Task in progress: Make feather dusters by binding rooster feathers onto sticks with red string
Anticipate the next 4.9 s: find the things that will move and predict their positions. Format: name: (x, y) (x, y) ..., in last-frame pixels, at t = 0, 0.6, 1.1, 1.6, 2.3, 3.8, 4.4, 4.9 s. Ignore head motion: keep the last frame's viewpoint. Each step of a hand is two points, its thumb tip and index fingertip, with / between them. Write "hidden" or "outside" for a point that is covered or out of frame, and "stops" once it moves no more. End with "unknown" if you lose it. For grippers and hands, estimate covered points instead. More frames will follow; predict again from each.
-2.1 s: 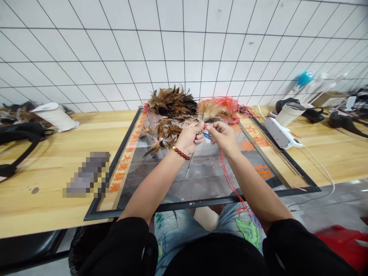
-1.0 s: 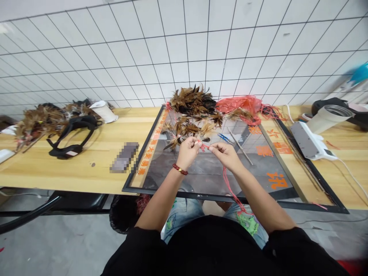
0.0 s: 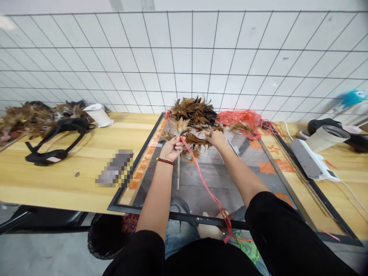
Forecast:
feather duster on a stick: (180, 136) (198, 141) (198, 138) (198, 137) (198, 136) (188, 136) (187, 139) (192, 140)
red string: (205, 184) (213, 187) (212, 187) (223, 188) (237, 184) (218, 186) (218, 188) (224, 186)
small tuft of brown feathers: hidden hidden hidden hidden hidden (239, 128) (236, 129) (216, 125)
left hand: (182, 138)/(180, 138) (201, 140)/(196, 144) (203, 140)/(194, 143) unknown
right hand: (207, 136)/(210, 135) (207, 138)/(200, 140) (207, 133)/(204, 133) (193, 140)/(193, 145) (203, 142)/(202, 145) (222, 134)/(225, 134) (226, 138)/(223, 137) (212, 136)/(211, 137)

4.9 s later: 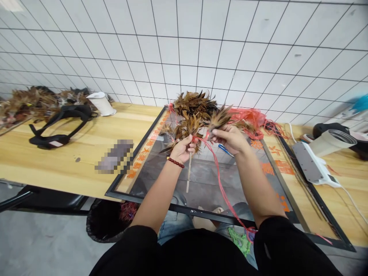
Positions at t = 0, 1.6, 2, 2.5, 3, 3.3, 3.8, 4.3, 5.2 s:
feather duster on a stick: (193, 134) (208, 135) (193, 126) (198, 139) (194, 132) (179, 135) (193, 118) (208, 111) (217, 120)
red string: (220, 182) (232, 186) (233, 188) (237, 193) (231, 189) (226, 190) (222, 184) (224, 178) (222, 176)
small tuft of brown feathers: hidden hidden hidden hidden hidden hidden (197, 149) (241, 112) (227, 120)
left hand: (193, 136)/(193, 138) (206, 143)/(205, 140) (195, 127)/(191, 133) (196, 143)/(197, 143) (197, 138)/(190, 142) (182, 137)/(178, 142) (193, 120)/(193, 121) (208, 112)/(207, 116) (218, 119)/(217, 121)

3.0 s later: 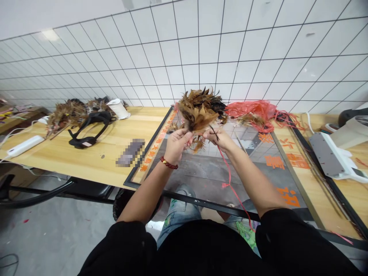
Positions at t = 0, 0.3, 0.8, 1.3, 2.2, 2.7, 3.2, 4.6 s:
feather duster on a stick: (193, 127) (181, 131) (194, 114) (208, 107) (218, 114) (214, 112) (218, 113) (215, 113)
red string: (229, 179) (226, 181) (224, 176) (226, 170) (224, 169) (224, 170) (223, 169) (226, 170)
small tuft of brown feathers: hidden hidden (202, 144) (242, 104) (227, 114) (229, 113) (228, 112) hidden
left hand: (195, 133)/(190, 136) (183, 133)/(180, 138) (194, 116)/(193, 117) (208, 108)/(207, 111) (219, 113)/(219, 116) (217, 113)/(215, 116) stops
right hand: (200, 137)/(205, 140) (198, 144)/(197, 148) (202, 142)/(200, 142) (238, 112)/(239, 112) (218, 117)/(223, 115) stops

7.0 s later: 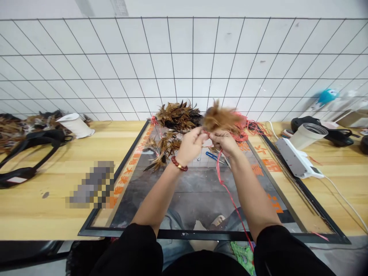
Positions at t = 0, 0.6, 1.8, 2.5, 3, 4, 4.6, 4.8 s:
feather duster on a stick: (209, 128) (181, 123) (199, 129) (204, 128) (194, 123) (201, 128) (185, 121) (181, 119)
red string: (225, 188) (230, 187) (214, 189) (221, 192) (221, 185) (237, 191) (232, 190) (220, 184)
small tuft of brown feathers: hidden (228, 130) (220, 128) (218, 128) hidden hidden hidden hidden
left hand: (207, 135)/(209, 137) (187, 122)/(188, 126) (202, 128)/(201, 134) (208, 129)/(205, 136) (193, 130)/(194, 122) (202, 131)/(199, 135) (188, 121)/(189, 126) (184, 119)/(186, 124)
right hand: (209, 137)/(213, 140) (205, 138)/(205, 141) (212, 131)/(215, 131) (207, 131)/(208, 129) (202, 134)/(200, 138) (206, 140)/(208, 145) (203, 138)/(201, 143) (226, 129)/(225, 130)

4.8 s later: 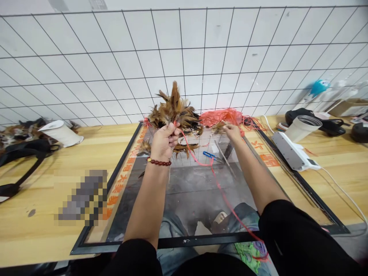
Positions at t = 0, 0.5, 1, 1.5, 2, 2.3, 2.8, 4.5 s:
feather duster on a stick: (174, 120) (175, 122) (197, 131) (200, 133) (188, 126) (180, 124) (189, 130) (176, 120)
red string: (219, 186) (205, 181) (206, 191) (204, 193) (213, 189) (229, 185) (232, 188) (219, 186)
small tuft of brown feathers: (221, 127) (226, 113) (204, 124) (204, 127) hidden hidden hidden hidden
left hand: (176, 121)/(179, 125) (176, 124)/(180, 127) (197, 133)/(197, 138) (204, 136)/(199, 142) (197, 129)/(189, 135) (185, 130)/(184, 129) (186, 139)/(187, 138) (180, 125)/(179, 127)
right hand: (222, 126)/(221, 128) (227, 114)/(226, 115) (209, 130)/(200, 134) (208, 133)/(200, 136) (201, 125)/(201, 125) (195, 135)/(195, 141) (197, 140)/(197, 146) (194, 140)/(194, 143)

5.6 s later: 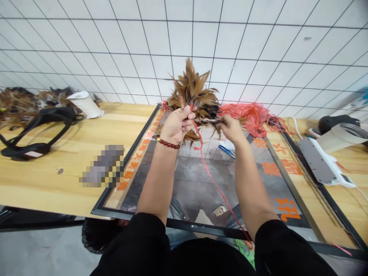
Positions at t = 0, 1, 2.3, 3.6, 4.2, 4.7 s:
feather duster on a stick: (189, 103) (216, 118) (213, 116) (207, 116) (243, 141) hidden
red string: (210, 176) (213, 183) (233, 185) (244, 189) (252, 195) (239, 186)
small tuft of brown feathers: (217, 125) (229, 110) (227, 110) hidden hidden hidden
left hand: (194, 100)/(196, 109) (220, 119)/(210, 124) (218, 114)/(212, 121) (208, 127)/(205, 124) (233, 148)/(230, 144) unknown
right hand: (219, 124)/(216, 123) (231, 114)/(227, 108) (218, 114)/(224, 120) (219, 129)/(217, 134) (235, 126)/(234, 131) (219, 124)/(218, 131)

